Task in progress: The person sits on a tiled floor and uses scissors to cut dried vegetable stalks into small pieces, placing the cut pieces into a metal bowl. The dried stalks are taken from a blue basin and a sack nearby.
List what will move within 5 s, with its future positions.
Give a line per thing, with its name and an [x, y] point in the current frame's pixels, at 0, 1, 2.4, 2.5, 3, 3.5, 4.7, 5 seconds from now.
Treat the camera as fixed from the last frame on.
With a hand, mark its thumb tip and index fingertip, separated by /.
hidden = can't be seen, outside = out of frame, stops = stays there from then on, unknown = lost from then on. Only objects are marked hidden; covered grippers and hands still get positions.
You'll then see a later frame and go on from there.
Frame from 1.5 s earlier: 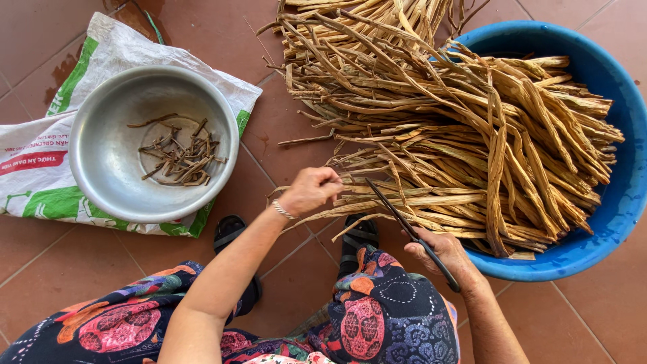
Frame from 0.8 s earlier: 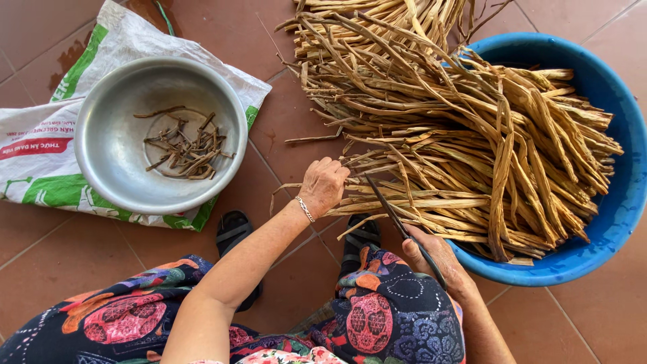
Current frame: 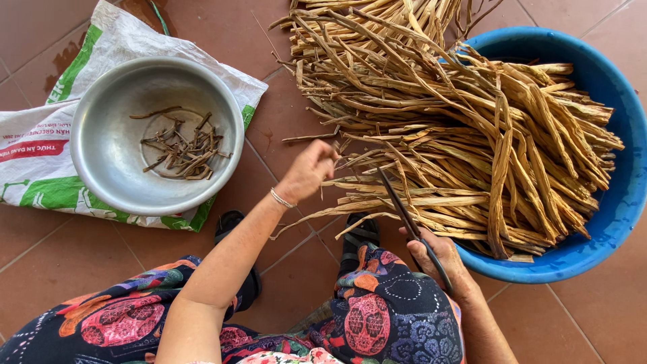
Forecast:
large black scissors: [413, 230] [404, 225] [396, 212] [395, 212] [400, 223] [398, 214] [391, 210] [406, 218]
small bunch of brown stalk tips: hidden hidden hidden hidden [317, 143] [349, 143] [347, 155] [358, 139]
left hand: [330, 162]/[333, 161] [360, 172]/[357, 170] [361, 180]/[357, 186] [358, 177]/[358, 183] [327, 152]/[323, 148] [360, 143]/[355, 129] [358, 160]/[349, 162] [361, 134]/[364, 129]
right hand: [410, 241]/[405, 230] [408, 235]/[402, 224] [392, 221]/[393, 218] [390, 221]/[394, 219] [408, 232]/[388, 225] [408, 220]/[386, 217] [390, 218]/[385, 223] [413, 229]/[393, 226]

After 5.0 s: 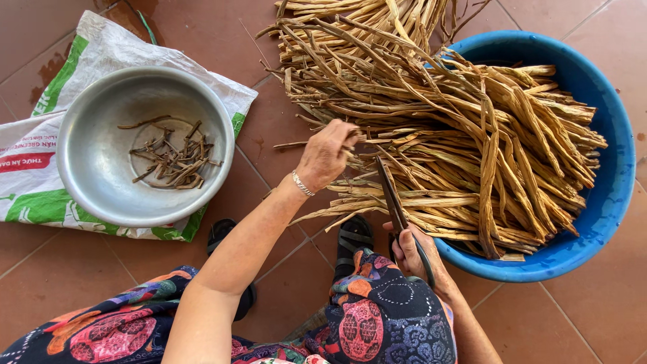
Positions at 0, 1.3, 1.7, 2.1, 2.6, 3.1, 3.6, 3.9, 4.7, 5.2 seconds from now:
large black scissors: [399, 220] [386, 212] [392, 210] [392, 209] [377, 198] [364, 193] [355, 212] [331, 214] [336, 194] [349, 232]
small bunch of brown stalk tips: [351, 143] [349, 168] [315, 150] hidden hidden hidden hidden hidden hidden hidden
small bunch of brown stalk tips: hidden hidden hidden hidden hidden [323, 179] [268, 184] [264, 196] [269, 205] [264, 221]
left hand: [354, 138]/[356, 133] [357, 174]/[356, 170] [318, 158]/[318, 153] [194, 163]/[170, 124] [336, 154]/[333, 150] [323, 163]/[320, 165] [270, 189]/[269, 180] [266, 183]/[265, 184] [278, 197]/[279, 190] [281, 210]/[280, 214]
right hand: [406, 231]/[387, 229] [392, 218]/[371, 218] [398, 212]/[380, 220] [393, 215]/[381, 218] [371, 200]/[382, 210] [355, 195]/[366, 205] [349, 220]/[351, 215] [328, 220]/[342, 230] [336, 203]/[334, 202] [347, 240]/[358, 240]

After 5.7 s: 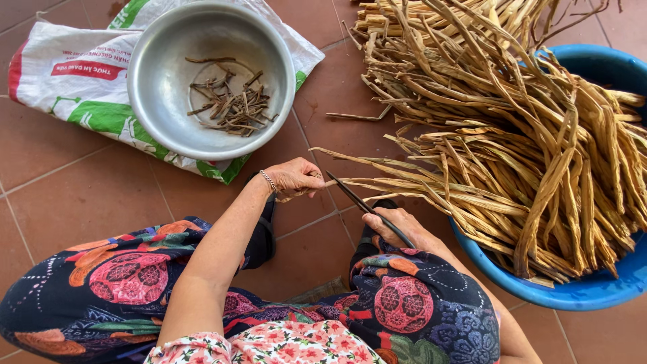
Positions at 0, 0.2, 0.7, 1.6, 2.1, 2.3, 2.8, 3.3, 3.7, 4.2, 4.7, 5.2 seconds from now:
large black scissors: [369, 209] [373, 213] [503, 193] [509, 231] [512, 264] [512, 266] [511, 269] [463, 258] [452, 247] [466, 239] [460, 243] [449, 238]
large bunch of long dried stalks: [532, 145] [532, 145] [532, 145] [534, 156] [533, 156] [537, 154] [533, 168] stops
small bunch of brown stalk tips: [305, 189] [296, 174] hidden hidden hidden hidden hidden hidden hidden hidden hidden hidden
left hand: [323, 186]/[317, 190] [310, 168]/[305, 173] [247, 122]/[236, 113] [438, 145]/[480, 139] [495, 77]/[515, 77] [477, 81]/[505, 74] [421, 176]/[420, 165] [430, 183]/[428, 179] [428, 196]/[423, 195] [419, 158]/[423, 150] [424, 174]/[427, 174] [410, 180]/[411, 179]
right hand: [367, 218]/[377, 228] [371, 224]/[379, 233] [481, 207]/[514, 178] [498, 250]/[515, 216] [510, 289]/[515, 248] [509, 295]/[519, 252] [497, 282]/[513, 254] [481, 270]/[451, 254] [457, 255]/[438, 248] [483, 244]/[448, 237] [479, 248]/[442, 234] [455, 241]/[430, 239]

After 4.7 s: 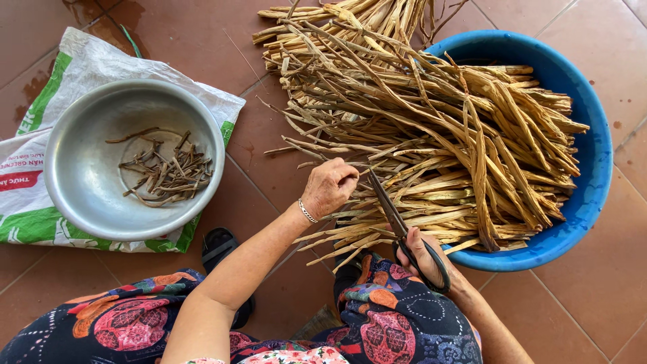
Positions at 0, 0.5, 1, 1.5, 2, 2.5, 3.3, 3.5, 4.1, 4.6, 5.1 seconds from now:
large black scissors: [401, 229] [392, 227] [384, 221] [394, 219] [379, 221] [375, 218] [359, 218] [356, 215] [361, 218] [350, 210] [345, 207]
small bunch of brown stalk tips: hidden hidden hidden hidden hidden hidden [318, 171] [318, 180] [288, 138] [286, 155] [286, 164]
left hand: [352, 176]/[354, 176] [342, 185]/[343, 184] [335, 186]/[338, 187] [165, 165]/[139, 143] [325, 166]/[327, 153] [328, 183]/[325, 178] [311, 173]/[310, 174] [313, 182]/[313, 184] [296, 142]/[297, 136] [295, 157]/[295, 158] [281, 158]/[286, 155]
right hand: [414, 229]/[387, 225] [395, 229]/[378, 233] [390, 222]/[371, 227] [404, 222]/[378, 222] [389, 219]/[370, 223] [374, 221]/[366, 226] [364, 221]/[373, 245] [360, 217]/[353, 225] [366, 223]/[352, 223] [356, 208]/[340, 206] [345, 209]/[336, 215]

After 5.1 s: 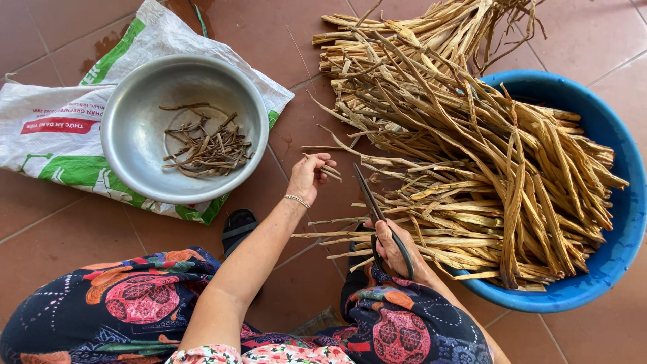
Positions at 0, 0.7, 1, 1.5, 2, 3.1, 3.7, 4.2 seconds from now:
large black scissors: [379, 220] [369, 213] [359, 205] [380, 200] [404, 200] [411, 232] [407, 232] [409, 224]
small bunch of brown stalk tips: [323, 167] [318, 150] [313, 159] [189, 149] hidden hidden hidden hidden
left hand: [320, 161]/[325, 158] [328, 146]/[324, 150] [324, 156]/[321, 159] [224, 148]/[206, 129] [331, 131]/[328, 126] [378, 160]/[383, 166] [378, 168]/[376, 173] [364, 168]/[366, 168]
right hand: [380, 223]/[367, 227] [378, 211]/[360, 213] [358, 204]/[348, 209] [388, 202]/[367, 205] [424, 198]/[387, 199] [428, 237]/[395, 229] [425, 235]/[391, 229] [417, 229]/[392, 224]

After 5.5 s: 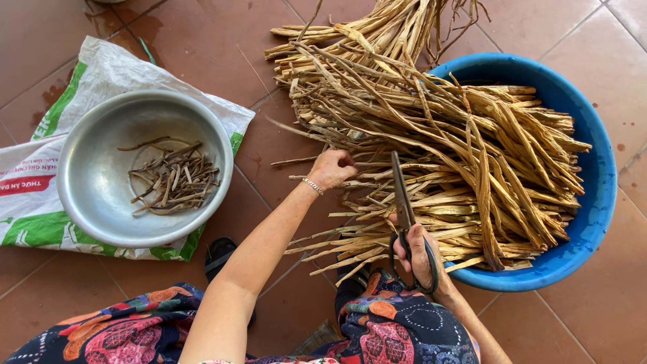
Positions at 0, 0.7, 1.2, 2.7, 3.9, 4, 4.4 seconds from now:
large black scissors: [406, 221] [405, 217] [402, 213] [441, 182] [411, 138] [400, 140] [347, 178]
left hand: [355, 169]/[352, 165] [349, 169]/[348, 171] [343, 169]/[342, 168] [200, 156]/[193, 144] [345, 99]/[342, 89] [345, 105]/[341, 94] [338, 88]/[342, 84]
right hand: [417, 226]/[392, 219] [423, 212]/[389, 217] [404, 213]/[392, 218] [436, 207]/[442, 177] [422, 139]/[392, 135] [409, 145]/[382, 141] [354, 180]/[333, 173]

